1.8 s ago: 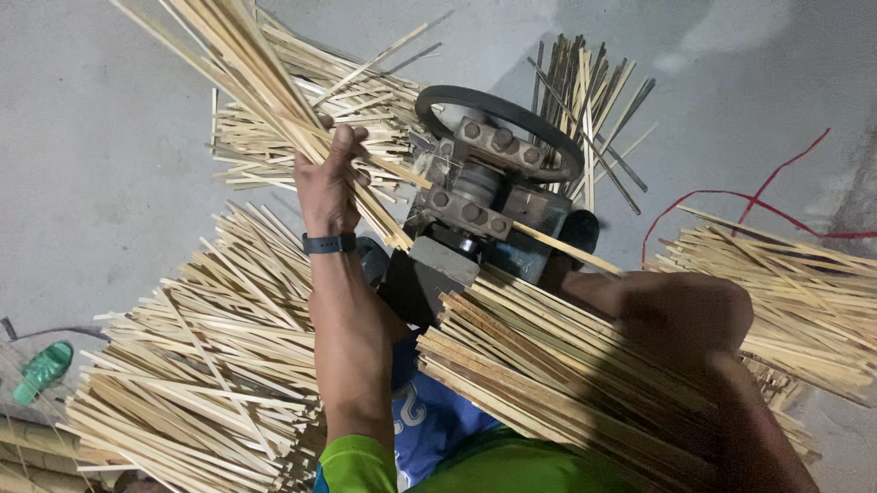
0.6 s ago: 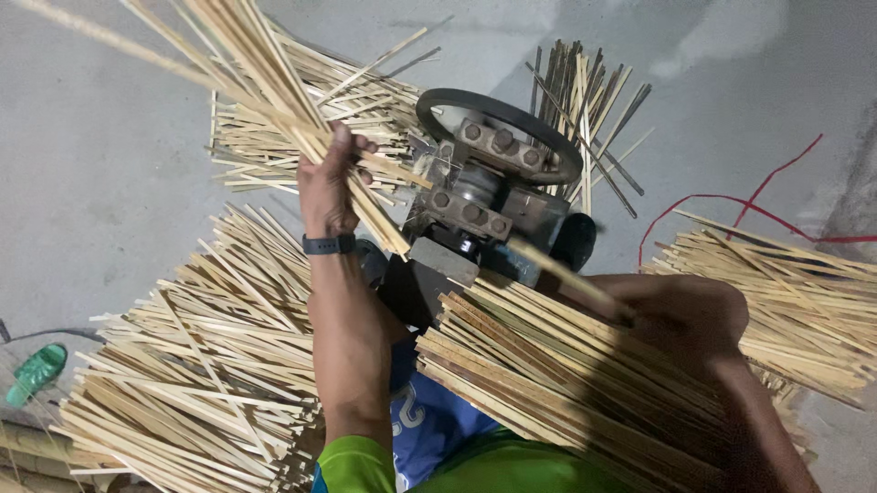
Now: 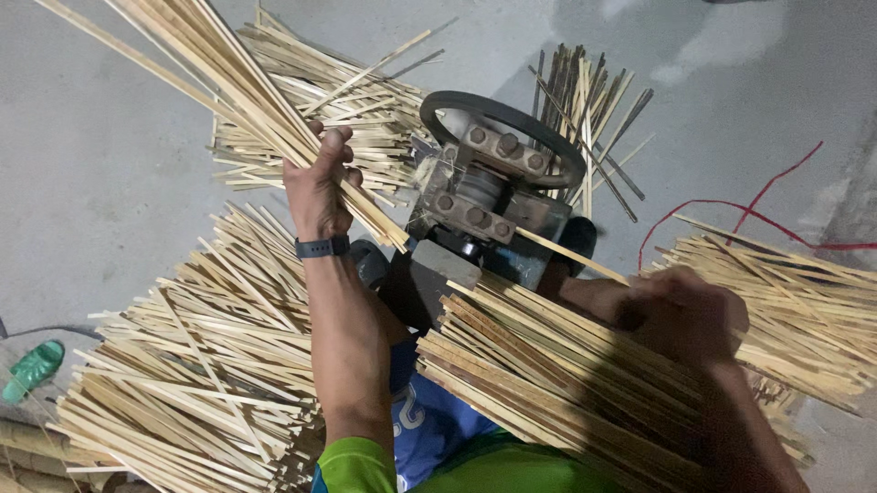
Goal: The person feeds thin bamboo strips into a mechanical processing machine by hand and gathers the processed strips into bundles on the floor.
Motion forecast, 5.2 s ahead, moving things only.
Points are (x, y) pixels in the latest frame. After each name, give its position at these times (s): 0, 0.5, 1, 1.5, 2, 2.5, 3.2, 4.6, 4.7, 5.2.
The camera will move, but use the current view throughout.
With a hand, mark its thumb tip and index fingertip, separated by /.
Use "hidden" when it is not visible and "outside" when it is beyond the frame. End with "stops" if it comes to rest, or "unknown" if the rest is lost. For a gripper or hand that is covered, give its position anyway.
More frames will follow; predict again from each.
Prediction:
bundle of thin bamboo strips: (267, 110) (289, 115) (203, 116) (287, 108) (247, 101) (282, 103) (205, 112) (237, 116) (261, 117) (269, 117)
single bamboo strip: (617, 277) (322, 136) hidden hidden hidden hidden hidden hidden hidden hidden
left hand: (332, 131)/(319, 126) (354, 136)/(339, 128) (276, 133)/(289, 144) (365, 153)/(342, 140) (328, 136)/(333, 133) (363, 146)/(340, 137) (282, 134)/(296, 138) (305, 139)/(300, 135) (333, 140)/(319, 131) (344, 141)/(343, 135)
right hand: (643, 287)/(648, 280) (622, 314)/(624, 302) (665, 316)/(666, 298) (639, 300)/(640, 288) (636, 321)/(632, 315) (602, 277)/(600, 267) (641, 296)/(646, 292) (677, 300)/(668, 290) (650, 293)/(642, 285) (676, 313)/(668, 298)

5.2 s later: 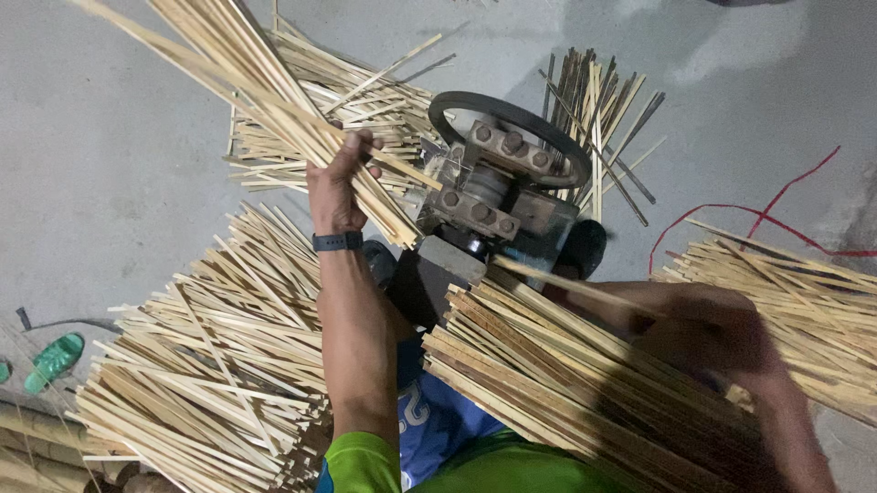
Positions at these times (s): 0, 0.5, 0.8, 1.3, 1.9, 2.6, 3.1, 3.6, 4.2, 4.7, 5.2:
bundle of thin bamboo strips: (288, 112) (286, 114) (303, 114) (259, 113) (292, 114) (302, 114) (242, 109) (306, 110) (254, 108) (304, 101) (278, 102)
left hand: (358, 137)/(357, 132) (352, 138)/(335, 131) (370, 139)/(364, 133) (317, 135)/(323, 141) (351, 138)/(346, 134) (375, 144)/(371, 140) (308, 139)/(309, 134) (366, 141)/(363, 142) (317, 139)/(304, 120) (372, 154)/(356, 141) (345, 139)/(340, 137)
right hand: (682, 316)/(674, 301) (653, 296)/(662, 283) (606, 327)/(610, 327) (633, 301)/(630, 286) (661, 326)/(659, 307) (638, 327)/(646, 307) (630, 310)/(630, 302) (607, 324)/(606, 316) (650, 317)/(651, 305) (619, 286)/(607, 266) (623, 332)/(623, 312)

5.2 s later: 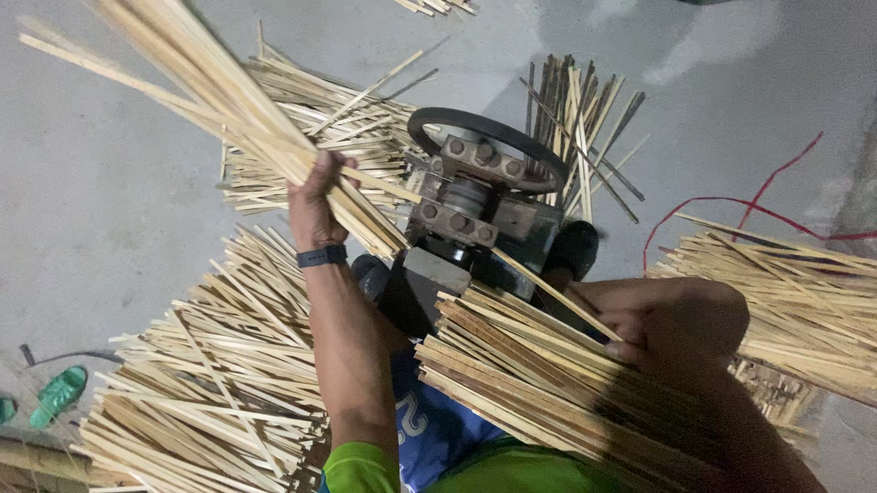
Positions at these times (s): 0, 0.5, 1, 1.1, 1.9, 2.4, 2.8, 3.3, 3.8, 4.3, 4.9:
bundle of thin bamboo strips: (258, 123) (265, 130) (287, 134) (289, 136) (274, 121) (215, 57) outside (809, 331) (843, 337) hidden hidden
thick stack of bamboo strips: (575, 390) (575, 390) (575, 390) (575, 390) (575, 390) (575, 390) (575, 390) (582, 389) (612, 405) (584, 399) (540, 362)
left hand: (331, 154)/(326, 152) (334, 155)/(321, 153) (358, 161)/(351, 154) (356, 160)/(352, 154) (361, 171)/(319, 176) (339, 160)/(324, 161) (667, 289)/(684, 206) (551, 364)/(523, 317) (605, 365)/(576, 339) (504, 332)/(456, 291) (438, 345)/(394, 312)
right hand: (618, 327)/(618, 307) (622, 311)/(623, 282) (599, 338)/(601, 330) (614, 332)/(616, 326) (600, 299)/(598, 282) (594, 314)/(604, 251) (696, 232)/(707, 212) (769, 301)/(772, 300) (731, 271)/(734, 251) (576, 347)/(586, 310) (546, 393)/(546, 295)

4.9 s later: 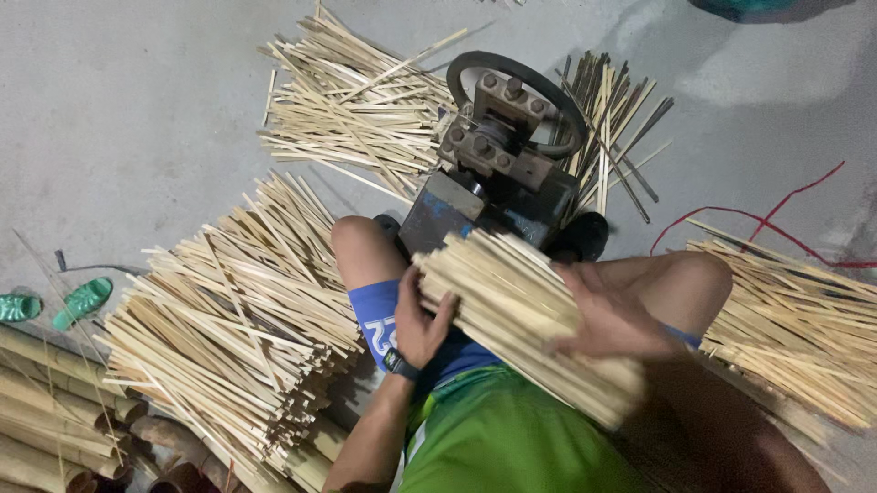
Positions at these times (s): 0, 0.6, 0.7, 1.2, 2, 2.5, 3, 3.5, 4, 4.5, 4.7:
thick stack of bamboo strips: (548, 329) (590, 335) (585, 335) (557, 311) stops
small bundle of thin bamboo strips: hidden hidden hidden hidden (328, 50) (344, 56) (342, 52) (292, 44) (324, 51) (343, 50) (317, 47)
single bamboo strip: hidden hidden hidden (633, 236) (328, 50) hidden hidden hidden hidden hidden hidden
left hand: (453, 295)/(416, 262) (424, 230)/(401, 208) (414, 221)/(398, 203) (377, 137)/(382, 135) (360, 74)/(378, 68) (371, 65)/(378, 74) (357, 64)/(378, 70) (322, 67)/(343, 66) (352, 67)/(371, 80) (366, 66)/(382, 76) (337, 68)/(360, 76)
right hand: (552, 355)/(561, 267) (593, 278)/(586, 270) (596, 273)/(590, 264) (640, 246)/(629, 244) (631, 237)/(626, 243) (583, 209)/(580, 205) (615, 256)/(612, 254) (639, 251)/(635, 238) (619, 237)/(616, 226) (617, 262)/(614, 255) (653, 262)/(650, 243)

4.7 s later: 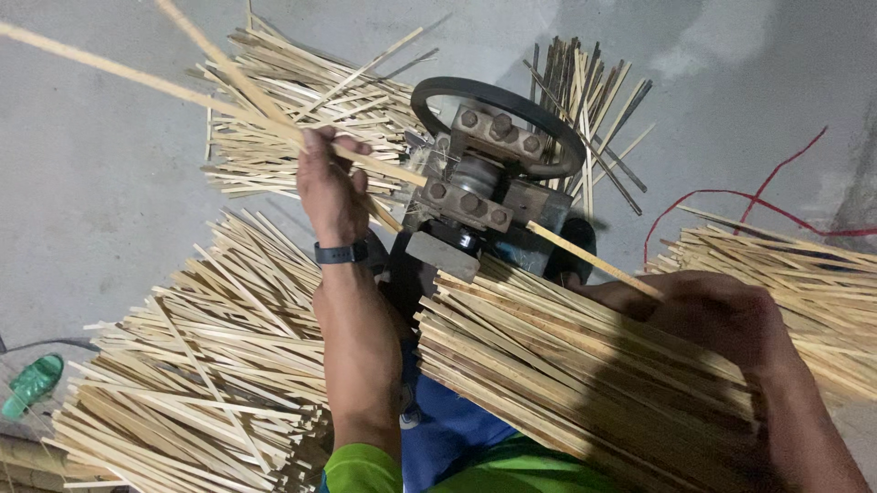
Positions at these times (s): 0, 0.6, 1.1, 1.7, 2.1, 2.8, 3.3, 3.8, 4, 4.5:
small bundle of thin bamboo strips: (274, 112) (302, 121) (264, 119) (312, 123) (287, 117) (277, 95) (227, 149) (262, 134) (281, 140) (273, 140)
single bamboo strip: hidden hidden (637, 304) (601, 267) (606, 272) (701, 204) (761, 160) hidden hidden hidden
left hand: (303, 135)/(331, 137) (354, 127)/(361, 136) (300, 130)/(330, 135) (363, 136)/(372, 151) (337, 129)/(356, 143) (327, 133)/(344, 147) (263, 159)/(294, 157) (338, 142)/(342, 153) (347, 147)/(352, 148) (309, 141)/(332, 142)
right hand: (678, 309)/(672, 287) (629, 303)/(638, 296) (652, 312)/(650, 308) (620, 286)/(616, 249) (585, 294)/(609, 260) (567, 285)/(559, 265) (727, 161)/(730, 161) (631, 281)/(630, 270) (606, 281)/(595, 266) (709, 306)/(694, 298)

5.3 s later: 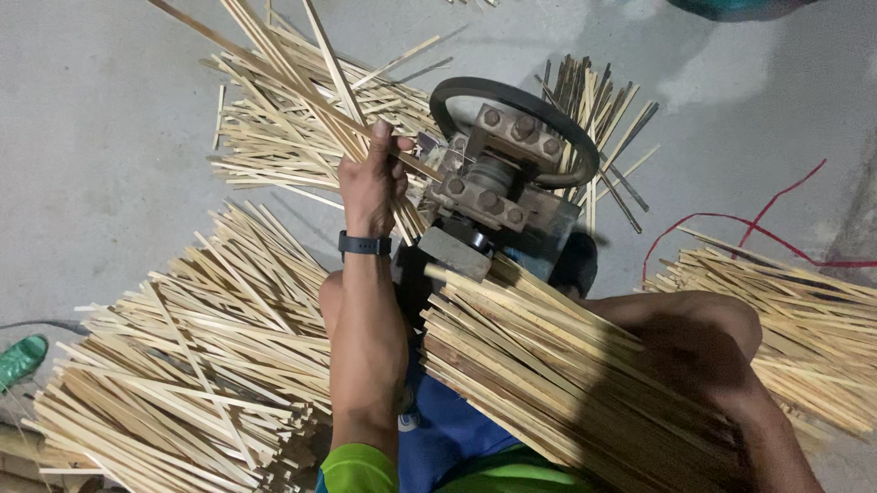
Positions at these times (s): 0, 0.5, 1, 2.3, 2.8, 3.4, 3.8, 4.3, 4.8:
small bundle of thin bamboo strips: (336, 120) (285, 122) (338, 119) (326, 116) (324, 114) (304, 116) (324, 120) (331, 119) (317, 110)
left hand: (380, 123)/(396, 136) (325, 128)/(346, 134) (381, 126)/(389, 137) (369, 127)/(380, 135) (382, 132)/(369, 134) (340, 127)/(351, 136) (387, 137)/(370, 128) (375, 132)/(380, 139) (382, 133)/(369, 125)
right hand: (663, 349)/(653, 337) (723, 327)/(721, 317) (716, 350)/(704, 332) (658, 346)/(655, 321) (640, 296)/(629, 281) (686, 355)/(683, 315) (635, 299)/(631, 293) (644, 351)/(639, 330) (630, 288)/(618, 290)

